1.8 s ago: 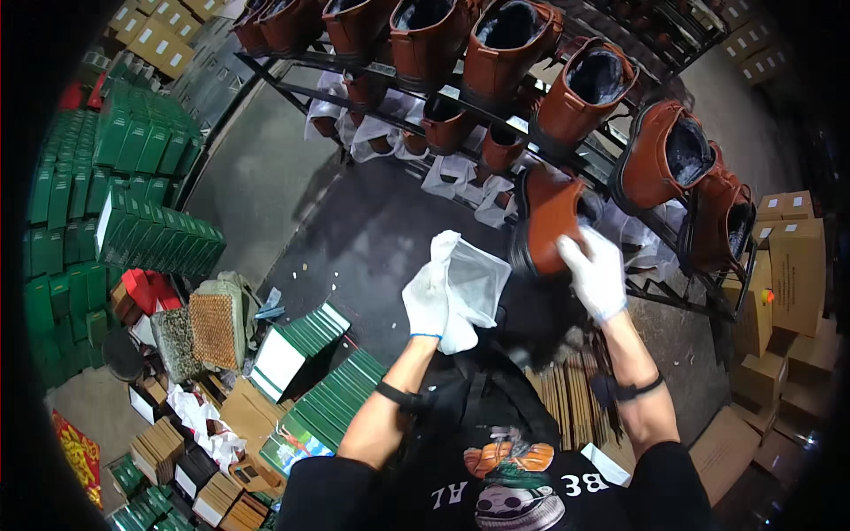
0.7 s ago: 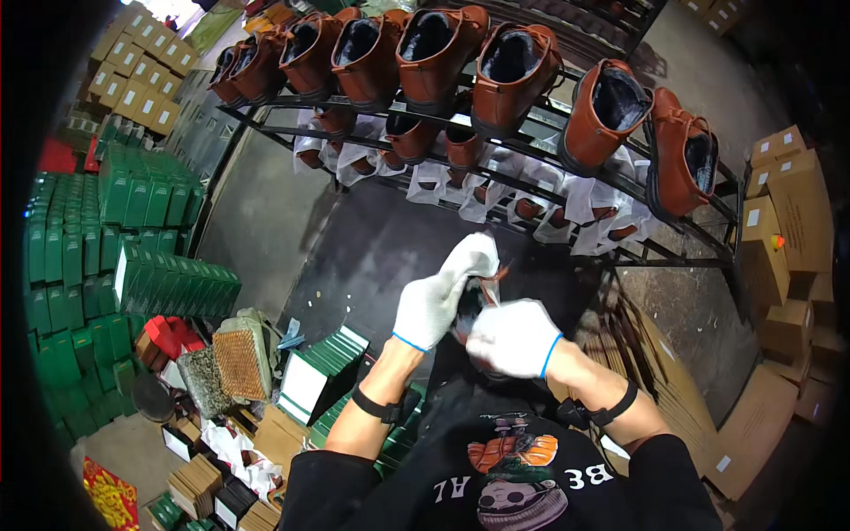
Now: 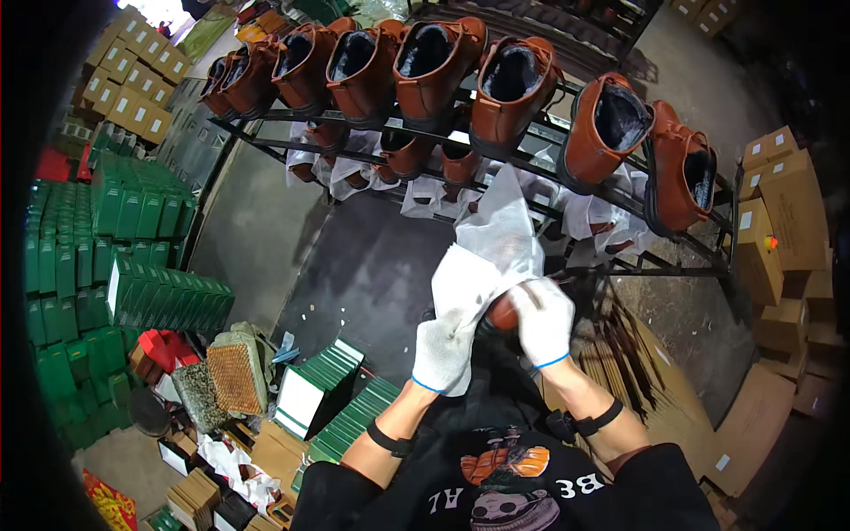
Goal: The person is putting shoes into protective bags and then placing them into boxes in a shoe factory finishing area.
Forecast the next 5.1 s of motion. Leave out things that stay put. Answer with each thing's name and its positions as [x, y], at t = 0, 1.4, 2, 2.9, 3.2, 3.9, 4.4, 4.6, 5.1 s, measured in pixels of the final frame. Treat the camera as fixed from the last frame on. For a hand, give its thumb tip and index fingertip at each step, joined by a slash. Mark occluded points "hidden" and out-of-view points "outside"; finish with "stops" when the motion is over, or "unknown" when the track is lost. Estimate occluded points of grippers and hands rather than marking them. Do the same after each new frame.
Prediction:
brown leather shoe: [460, 162] [455, 241] [420, 315] [478, 189] hidden hidden hidden hidden hidden
brown leather shoe: [405, 153] [405, 153] [405, 153] [405, 153] [405, 153] [371, 261] [382, 290] [380, 293] [394, 277]
bunch of white shoe bags: [458, 299] [398, 281] [402, 261] [394, 284] [384, 280] [365, 278] [362, 241] [372, 245] [362, 256]
left hand: [470, 313]/[472, 312] [384, 284]/[385, 283] [405, 275]/[407, 275] [390, 277]/[398, 279] [369, 275]/[375, 275] [352, 274]/[355, 270] [375, 262]/[373, 258] [367, 265]/[365, 265] [372, 282]/[373, 279]
right hand: [518, 295]/[519, 294] [499, 237]/[494, 240] [435, 338]/[452, 335] [465, 203]/[477, 203] [441, 252]/[453, 253] [422, 239]/[416, 241] [397, 330]/[409, 322] [383, 344]/[394, 337] [411, 276]/[417, 282]

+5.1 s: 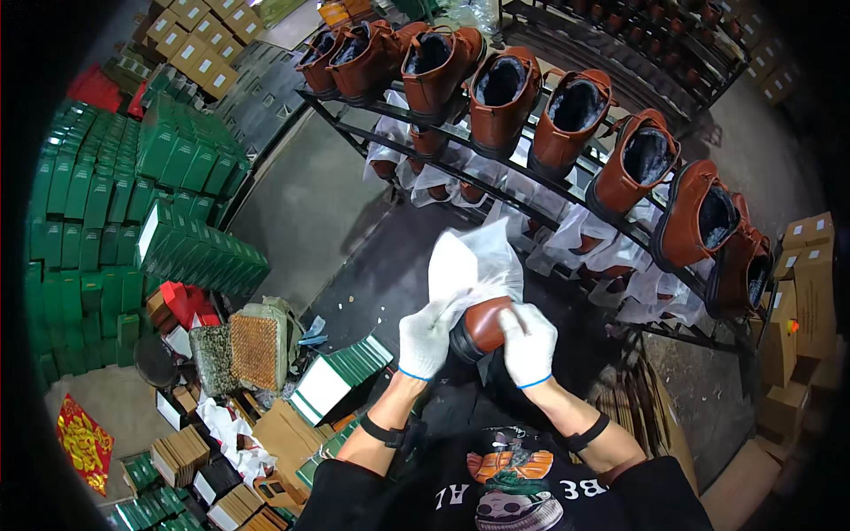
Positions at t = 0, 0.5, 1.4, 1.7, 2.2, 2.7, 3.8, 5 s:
brown leather shoe: [483, 308] [514, 236] hidden hidden hidden hidden hidden hidden
brown leather shoe: [428, 139] [428, 139] [418, 152] [391, 245] [388, 247] [416, 236] hidden hidden
brown leather shoe: [323, 61] [323, 61] [323, 61] [323, 61] [323, 61] [323, 61] [326, 39] [284, 220]
bunch of white shoe bags: [452, 279] [447, 272] [385, 252] [376, 237] [379, 212] [386, 233] hidden hidden
white shoe bag: hidden hidden hidden hidden hidden hidden [348, 220] [296, 181]
left hand: [458, 307]/[457, 303] [443, 266]/[444, 274] [366, 233]/[374, 239] [372, 235]/[378, 239] [383, 231]/[386, 229] [388, 249]/[392, 245] [317, 221]/[325, 220] [287, 202]/[291, 195]
right hand: [501, 311]/[503, 317] [532, 250]/[537, 245] [418, 165]/[433, 163] [436, 226]/[432, 236] [393, 264]/[408, 266] [450, 239]/[443, 250] [313, 76]/[331, 68] [300, 233]/[314, 230]

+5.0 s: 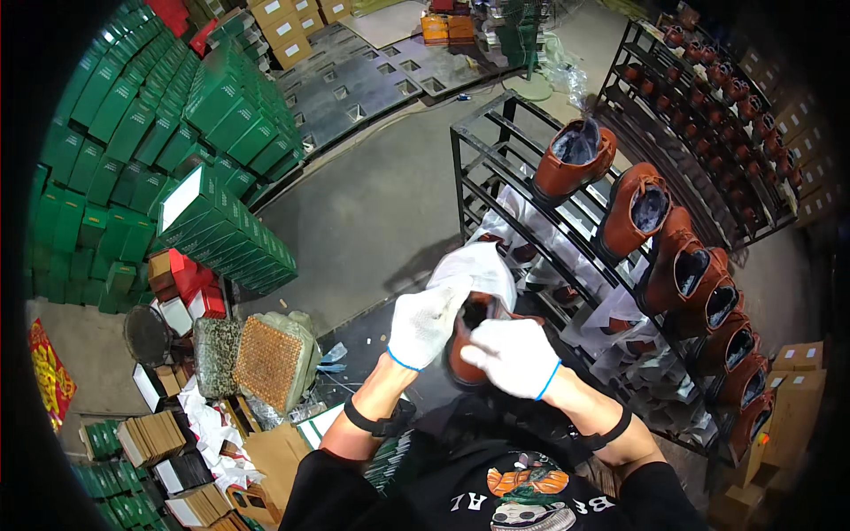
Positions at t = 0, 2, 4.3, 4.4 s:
brown leather shoe: [474, 329] hidden [508, 127] [508, 127]
brown leather shoe: [575, 159] hidden [586, 299] [581, 320]
bunch of white shoe bags: hidden outside [462, 350] [462, 352]
white shoe bag: [475, 272] hidden [517, 113] [517, 113]
right hand: [474, 340]/[486, 337] outside [646, 304]/[634, 316] [644, 322]/[628, 334]

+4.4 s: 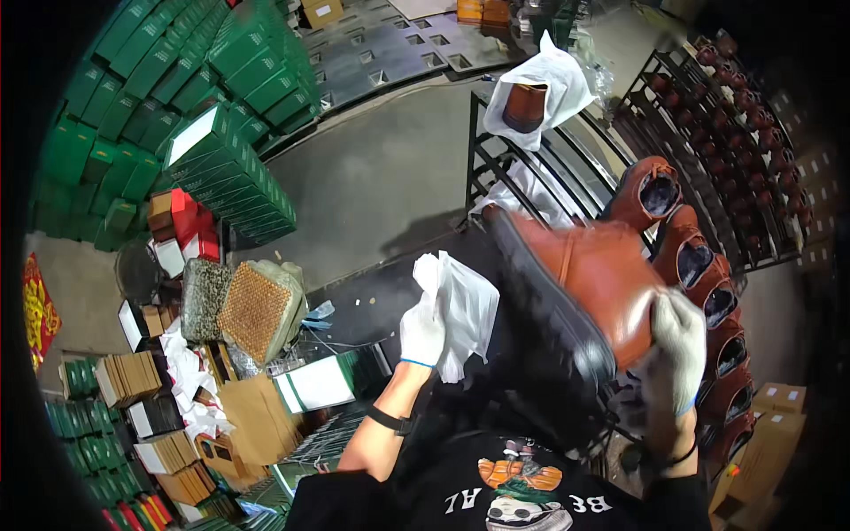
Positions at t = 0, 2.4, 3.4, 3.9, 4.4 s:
brown leather shoe: [584, 289] [597, 153] stops
brown leather shoe: [647, 192] [558, 362] [644, 210] [636, 225] [636, 225]
brown leather shoe: [684, 252] [684, 252] [684, 252] [698, 259] [583, 415]
bunch of white shoe bags: [454, 312] [504, 284] [519, 284] [530, 333] [548, 335]
white shoe bag: hidden hidden [654, 188] [654, 205] [654, 205]
left hand: [440, 301]/[439, 293] [497, 301]/[498, 293] [517, 263]/[516, 271] [522, 306]/[524, 298] [540, 345]/[546, 333]
right hand: [651, 294]/[633, 306] [587, 386]/[582, 376] [609, 243]/[620, 238] [665, 281]/[687, 270] [599, 431]/[594, 433]

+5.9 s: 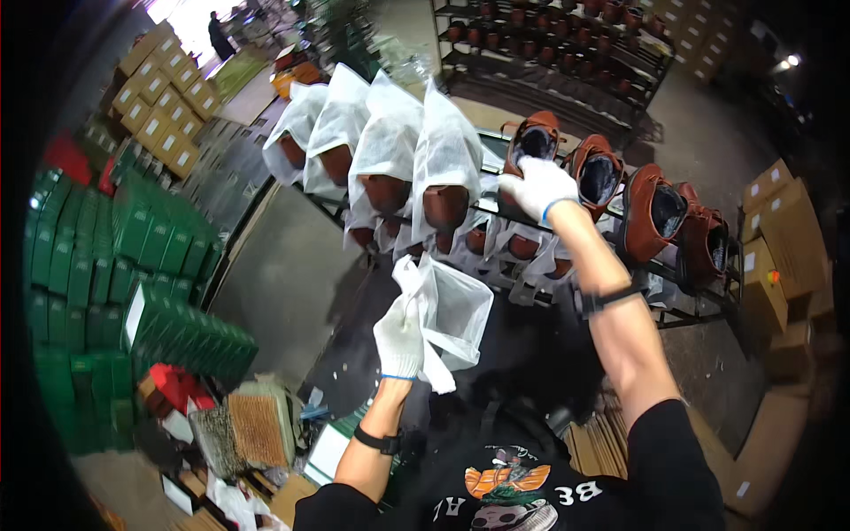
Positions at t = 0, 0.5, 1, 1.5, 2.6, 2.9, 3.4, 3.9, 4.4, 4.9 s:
brown leather shoe: [530, 153] [509, 361] [497, 360] [515, 204] [512, 173] stops
brown leather shoe: [592, 175] [592, 175] [592, 175] [592, 175] [562, 365] [551, 349] [545, 341] [571, 195] stops
brown leather shoe: [652, 212] [652, 212] [652, 212] [652, 212] [652, 212] [652, 212] [652, 212] [652, 212] [650, 202] [612, 369]
bunch of white shoe bags: [433, 319] [453, 325] [461, 321] [451, 312] [499, 322] [525, 306] [520, 347] [513, 318] [529, 333] [559, 325]
white shoe bag: hidden hidden [501, 305] [518, 164] [512, 145] stops
white shoe bag: hidden hidden hidden hidden hidden hidden [550, 301] [570, 166] stops
left hand: [413, 303]/[413, 297] [448, 329]/[449, 322] [469, 321]/[469, 308] [429, 298]/[436, 303] [492, 329]/[490, 318] [527, 316]/[528, 302] [534, 353]/[537, 341] [501, 305]/[503, 306] [521, 317]/[519, 314] [552, 328]/[551, 317]
right hand: [504, 177]/[525, 162] [545, 370]/[543, 363] [499, 353]/[507, 353] [508, 227]/[512, 217] [601, 363]/[593, 366] [555, 399]/[566, 390] [562, 355]/[564, 355] [530, 324]/[539, 313] [622, 232]/[627, 235] [643, 367]/[632, 372]

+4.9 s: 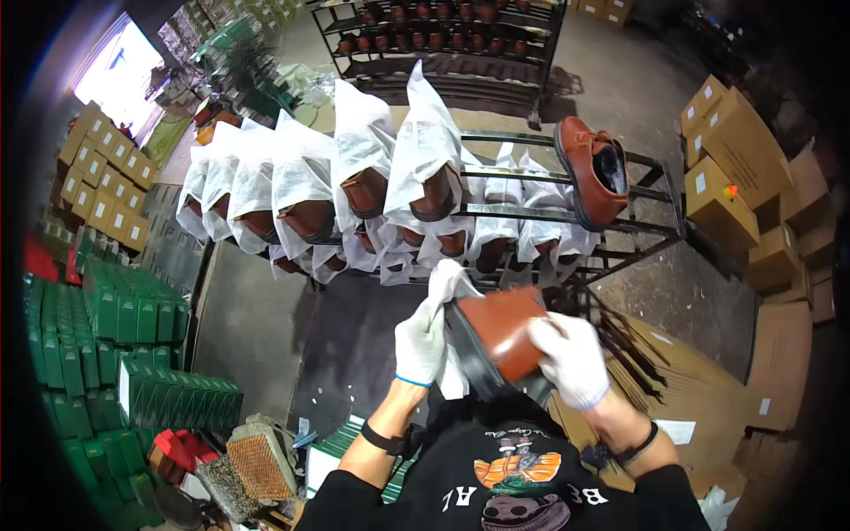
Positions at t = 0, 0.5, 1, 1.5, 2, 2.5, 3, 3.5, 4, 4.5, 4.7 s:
brown leather shoe: [498, 339] [500, 338] [501, 325] [513, 299] [491, 165] stops
brown leather shoe: [592, 170] [592, 170] [592, 170] [592, 170] [592, 170] [601, 170] [549, 341] [550, 353] [576, 273] [398, 293] [478, 269]
bunch of white shoe bags: [449, 303] [458, 307] [448, 329] [451, 340] [451, 300] [494, 312] [492, 301] [507, 323] [498, 363] hidden hidden
white shoe bag: hidden hidden [487, 281] [512, 263] [498, 136] stops
white shoe bag: hidden hidden hidden hidden hidden hidden hidden hidden [579, 229] [391, 284] [461, 268]
left hand: [440, 307]/[440, 296] [458, 293]/[459, 285] [460, 324]/[462, 313] [459, 346]/[467, 327] [431, 275]/[445, 282] [477, 292]/[477, 281] [492, 310]/[492, 297] [523, 308]/[521, 300] [503, 327]/[504, 315] [467, 267]/[495, 280] [578, 300]/[586, 318]
right hand: [536, 330]/[527, 338] [502, 353]/[518, 356] [526, 302]/[525, 314] [522, 319]/[532, 325] [484, 252]/[494, 240] [605, 209]/[612, 187] [577, 340]/[575, 339] [544, 350]/[549, 352] [586, 290]/[587, 276] [452, 299]/[437, 295] [518, 309]/[501, 296]

